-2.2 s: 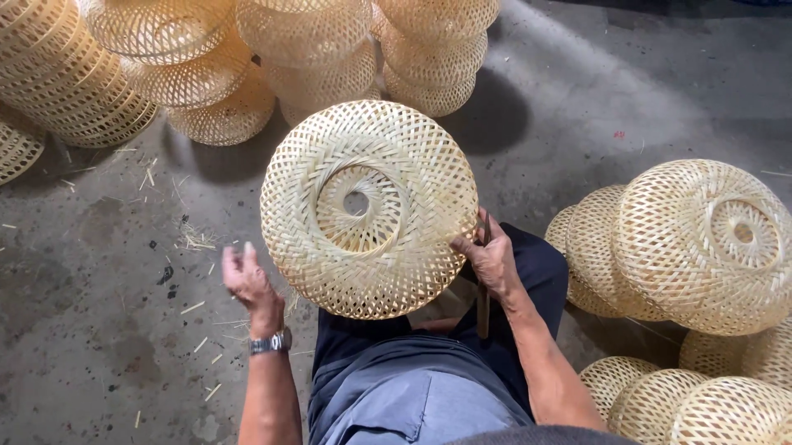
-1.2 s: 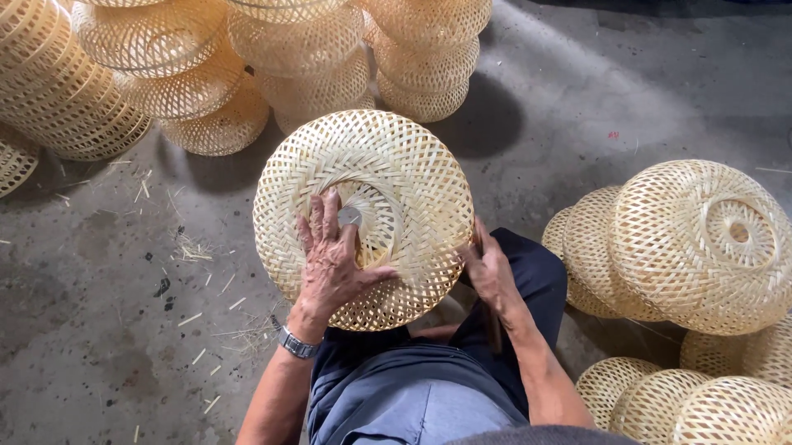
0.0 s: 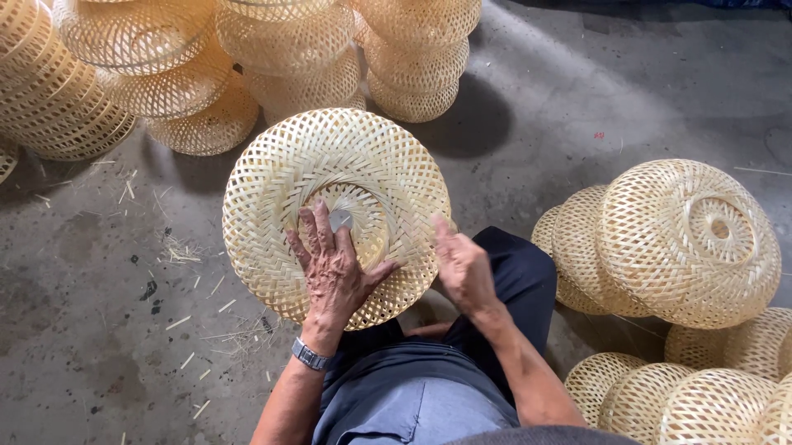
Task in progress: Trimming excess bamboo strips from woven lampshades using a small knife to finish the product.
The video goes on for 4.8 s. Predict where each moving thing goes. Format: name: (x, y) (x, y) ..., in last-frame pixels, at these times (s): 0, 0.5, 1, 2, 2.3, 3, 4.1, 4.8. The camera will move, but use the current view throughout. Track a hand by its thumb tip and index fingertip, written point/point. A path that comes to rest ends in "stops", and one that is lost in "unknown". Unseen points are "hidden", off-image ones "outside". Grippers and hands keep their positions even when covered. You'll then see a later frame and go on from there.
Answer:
round woven bamboo lampshade: (337, 219) (348, 219) (351, 220) (352, 222) (345, 224) (350, 224) (363, 234) (338, 219)
small knife with long wooden handle: (467, 274) (472, 265) (470, 247) (490, 257) (496, 260) (471, 244) (507, 320) (470, 271)
left hand: (396, 265)/(342, 221) (404, 276)/(359, 223) (408, 284)/(368, 232) (410, 287)/(368, 236) (404, 286)/(358, 236) (408, 291)/(365, 234) (387, 274)/(335, 242) (400, 296)/(343, 255)
right hand: (436, 240)/(429, 217) (406, 256)/(404, 206) (412, 241)/(380, 203) (452, 187)/(454, 155) (438, 228)/(433, 201) (408, 227)/(383, 206) (487, 247)/(476, 233) (416, 249)/(431, 193)

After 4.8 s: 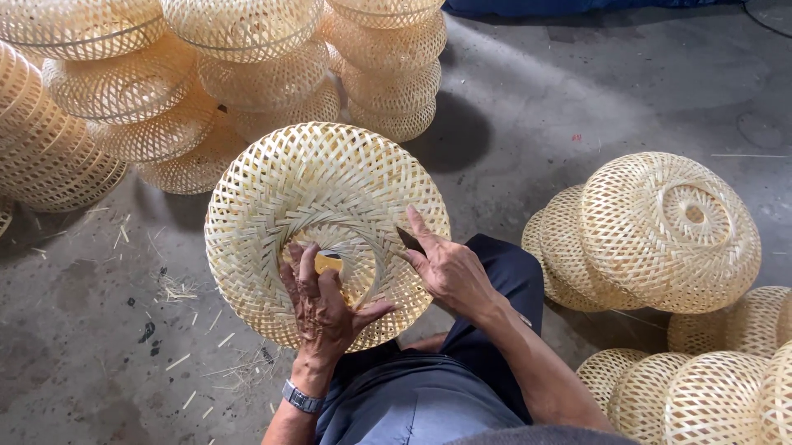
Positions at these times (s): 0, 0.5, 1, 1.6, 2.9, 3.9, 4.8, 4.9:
round woven bamboo lampshade: (327, 237) (333, 241) (333, 241) (331, 243) (343, 245) (335, 243) (341, 247) (343, 243)
small knife with long wooden handle: (458, 274) (462, 278) (465, 282) (459, 280) (490, 295) (477, 289) (469, 307) (467, 311)
left hand: (394, 307)/(335, 272) (394, 311)/(337, 276) (396, 309)/(340, 277) (396, 310)/(342, 280) (402, 316)/(351, 279) (395, 305)/(343, 272) (323, 272)/(322, 260) (321, 261)/(321, 263)
right hand: (404, 258)/(413, 204) (439, 233)/(431, 210) (410, 263)/(423, 207) (402, 256)/(397, 228) (425, 283)/(405, 245) (426, 266)/(430, 222) (438, 278)/(432, 242) (433, 287)/(434, 243)

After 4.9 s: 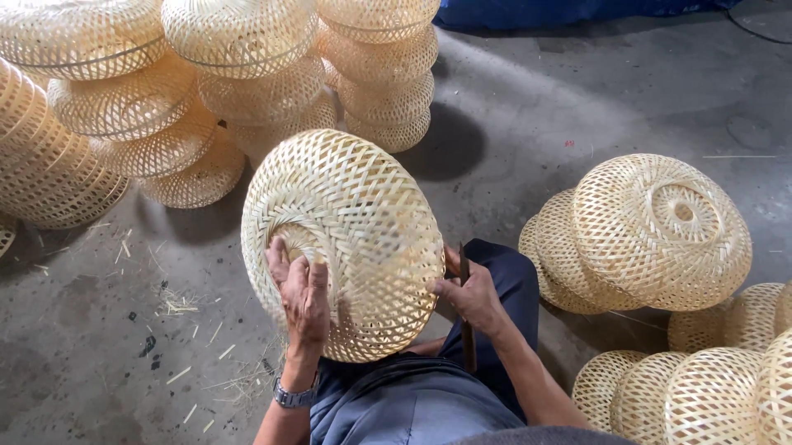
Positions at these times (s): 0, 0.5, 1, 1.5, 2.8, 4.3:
round woven bamboo lampshade: (343, 245) (350, 212) (341, 214) (348, 216) (344, 224) (322, 205)
small knife with long wooden handle: (467, 309) (484, 286) hidden hidden (503, 278) (435, 268)
left hand: (322, 262)/(322, 265) (344, 240)/(325, 232) (356, 251)/(320, 239) (334, 230)/(332, 228) (335, 227)/(328, 229) (351, 229)/(319, 239)
right hand: (432, 285)/(432, 244) (443, 262)/(452, 227) (419, 252)/(434, 219) (438, 253)/(451, 216) (440, 274)/(417, 234) (392, 255)/(409, 199)

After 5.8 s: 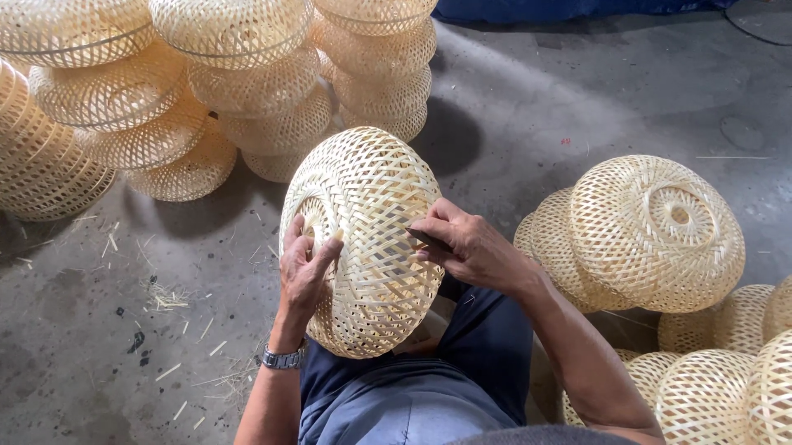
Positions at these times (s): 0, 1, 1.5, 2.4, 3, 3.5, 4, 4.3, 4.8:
round woven bamboo lampshade: (363, 241) (326, 202) (306, 191) (307, 204) (311, 194) (328, 214) (318, 193) (311, 193) (325, 208)
small knife with long wooden handle: (468, 256) (465, 287) (445, 273) (447, 279) hidden hidden (453, 276) (453, 276) (465, 283)
left hand: (337, 242)/(331, 256) (357, 250)/(311, 238) (368, 257)/(308, 248) (372, 260)/(316, 256) (388, 254)/(329, 250) (366, 259)/(318, 251) (387, 261)/(325, 247) (389, 262)/(326, 247) (394, 265)/(341, 253)
right hand: (416, 261)/(406, 230) (432, 265)/(444, 214) (410, 257)/(431, 201) (411, 254)/(417, 214) (427, 245)/(431, 211) (514, 198)/(525, 162) (416, 261)/(434, 204) (414, 263)/(434, 204) (416, 261)/(413, 217)

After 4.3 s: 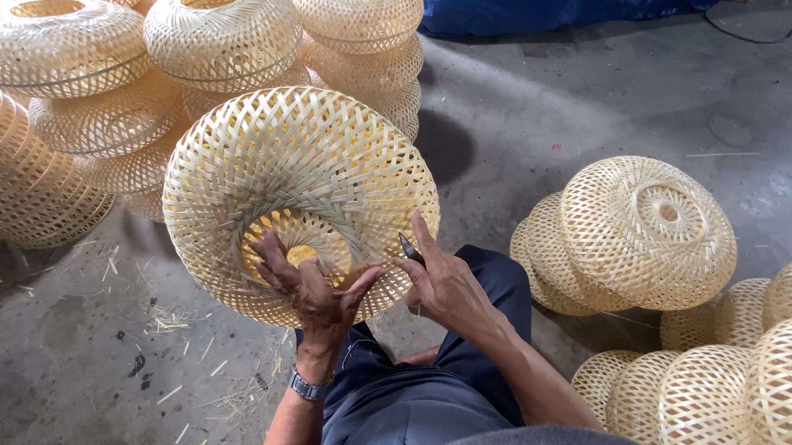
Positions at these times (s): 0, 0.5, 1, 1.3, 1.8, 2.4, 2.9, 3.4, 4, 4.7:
round woven bamboo lampshade: (301, 206) (315, 220) (351, 238) (360, 243) (337, 243) (312, 229) (315, 242) (304, 234) (350, 234) (341, 232)
small knife with long wooden handle: (443, 281) (455, 287) (532, 253) (520, 262) (458, 294) (444, 292) (445, 296) (489, 290) (541, 282) (455, 290)
left hand: (380, 270)/(317, 259) (385, 273)/(333, 264) (369, 285)/(326, 265) (367, 286)/(333, 256) (377, 277)/(332, 265) (383, 271)/(334, 271) (386, 274)/(338, 270) (392, 264)/(344, 265) (367, 263)/(332, 268) (386, 266)/(340, 264)
right hand: (405, 271)/(421, 211) (407, 268)/(402, 225) (488, 217)/(505, 168) (468, 245)/(474, 193) (416, 277)/(422, 227) (406, 271)/(416, 222) (409, 272)/(407, 232) (409, 266)/(411, 234) (542, 223)/(553, 197) (419, 270)/(434, 221)

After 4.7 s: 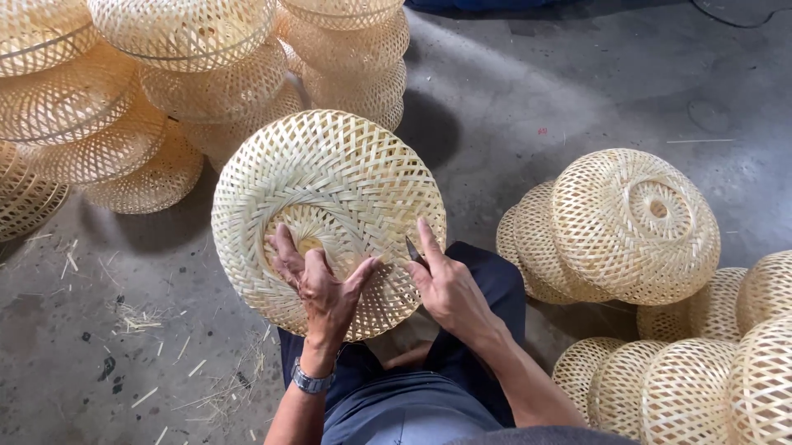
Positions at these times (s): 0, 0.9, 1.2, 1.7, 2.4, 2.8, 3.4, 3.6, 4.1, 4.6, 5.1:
round woven bamboo lampshade: (329, 225) (336, 239) (349, 240) (331, 239) (353, 249) (358, 253) (365, 230) (365, 240) (325, 227) (332, 233) (353, 244)
small knife with long wooden handle: (448, 287) (515, 284) (514, 278) (487, 295) (492, 264) (485, 266) (502, 297) (488, 303) (504, 291) stops
left hand: (377, 261)/(328, 259) (365, 268)/(325, 272) (371, 271)/(330, 272) (377, 273)/(333, 269) (363, 287)/(326, 268) (363, 288)/(335, 268) (363, 285)/(333, 263) (364, 275)/(341, 255) (366, 265)/(326, 247) (367, 266)/(331, 253) (377, 271)/(342, 262)
right hand: (412, 267)/(427, 216) (516, 218)/(526, 190) (477, 243)/(475, 207) (414, 271)/(405, 231) (435, 283)/(431, 230) (429, 277)/(426, 246) (473, 246)/(469, 221) (470, 247)/(458, 231) (432, 277)/(431, 230) (437, 280)/(409, 249) (450, 283)/(419, 257)

